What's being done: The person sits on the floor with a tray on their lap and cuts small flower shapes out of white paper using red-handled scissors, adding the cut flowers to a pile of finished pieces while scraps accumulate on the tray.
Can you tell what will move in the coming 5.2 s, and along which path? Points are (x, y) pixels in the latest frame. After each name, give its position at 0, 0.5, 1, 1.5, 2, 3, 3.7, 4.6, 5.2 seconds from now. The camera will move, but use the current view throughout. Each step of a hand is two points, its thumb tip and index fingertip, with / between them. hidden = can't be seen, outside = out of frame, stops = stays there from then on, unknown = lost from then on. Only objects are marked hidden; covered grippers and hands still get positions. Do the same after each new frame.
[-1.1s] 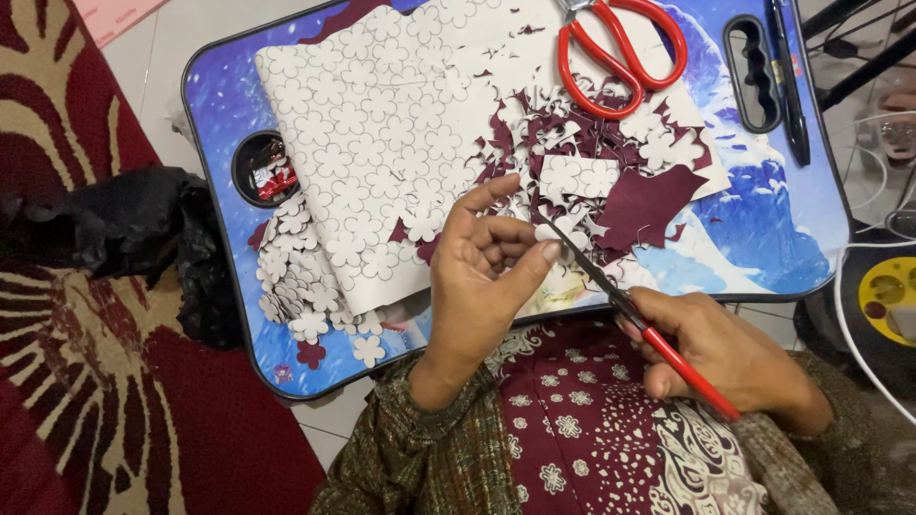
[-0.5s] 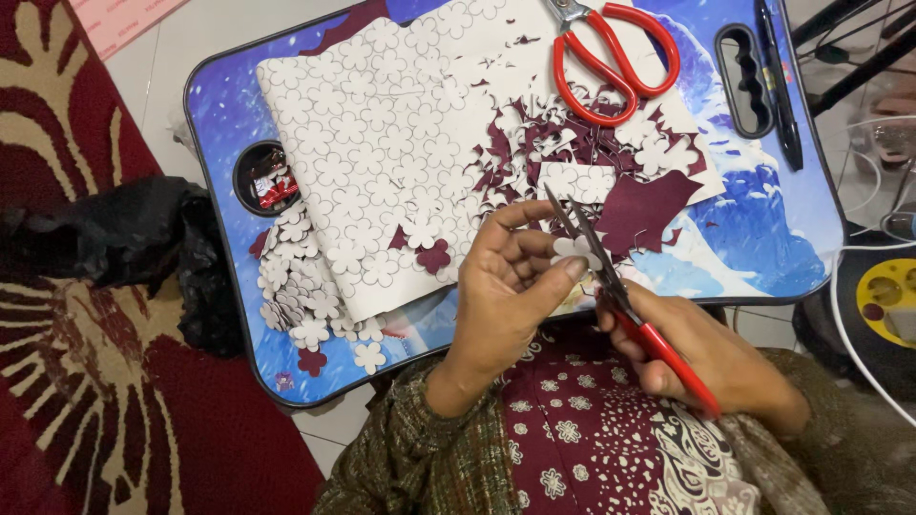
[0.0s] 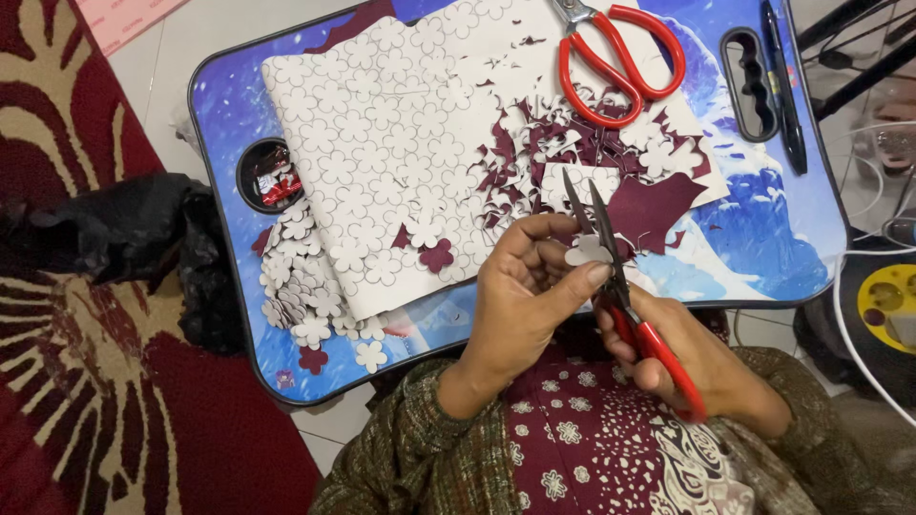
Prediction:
red-handled scissors with dark blades: (624, 298) (628, 300) (627, 303) (629, 306) (650, 290) (686, 204) (675, 209) (721, 229) (802, 227)
small white paper flower: (588, 255) (589, 254) (587, 259) (573, 256) (554, 250) hidden hidden hidden hidden
rectangular white and maroon paper piece: (578, 186) (578, 186) (578, 186) (578, 186) (578, 186) (576, 194) (583, 196) (578, 198) (546, 168)
left hand: (592, 271)/(577, 226) (592, 264)/(571, 215) (590, 270)/(567, 214) (573, 264)/(547, 203) (556, 260)/(530, 196) (581, 205)/(564, 175) (571, 218)/(569, 179) (573, 212)/(566, 178) (530, 197)/(529, 186)
right hand: (659, 367)/(605, 332) (662, 371)/(600, 323) (662, 365)/(613, 332) (660, 377)/(631, 338) (672, 353)/(643, 336) (665, 240)/(713, 218) (656, 241)/(700, 213) (667, 250)/(732, 231) (744, 235)/(766, 214)

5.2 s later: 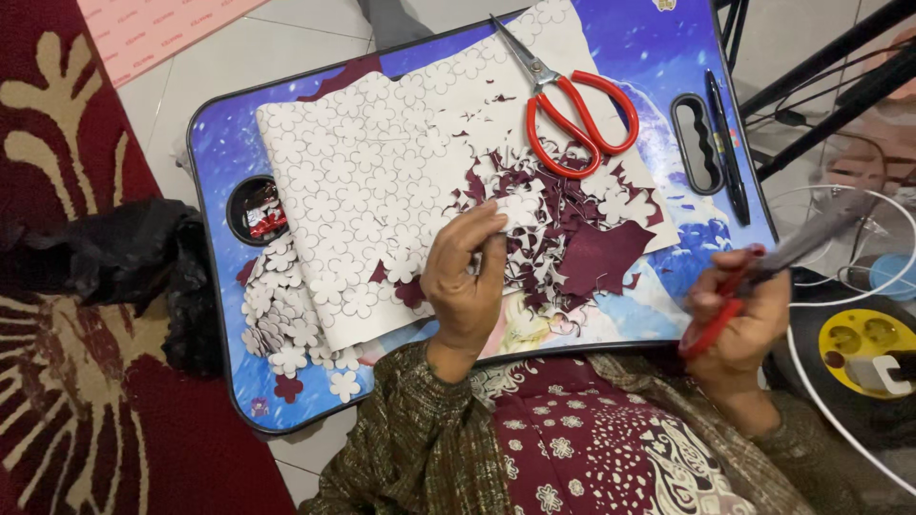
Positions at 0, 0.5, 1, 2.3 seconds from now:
rectangular white and maroon paper piece: (515, 212) (568, 215) stops
small maroon paper flower: (409, 292) (409, 292) (417, 286) (341, 252)
left hand: (504, 236)/(502, 226) (525, 242)/(517, 221) (447, 280)/(410, 231) (329, 263)/(332, 245)
right hand: (703, 278)/(724, 258) (722, 271)/(741, 259) (715, 268)/(736, 263) (707, 265)/(738, 253)

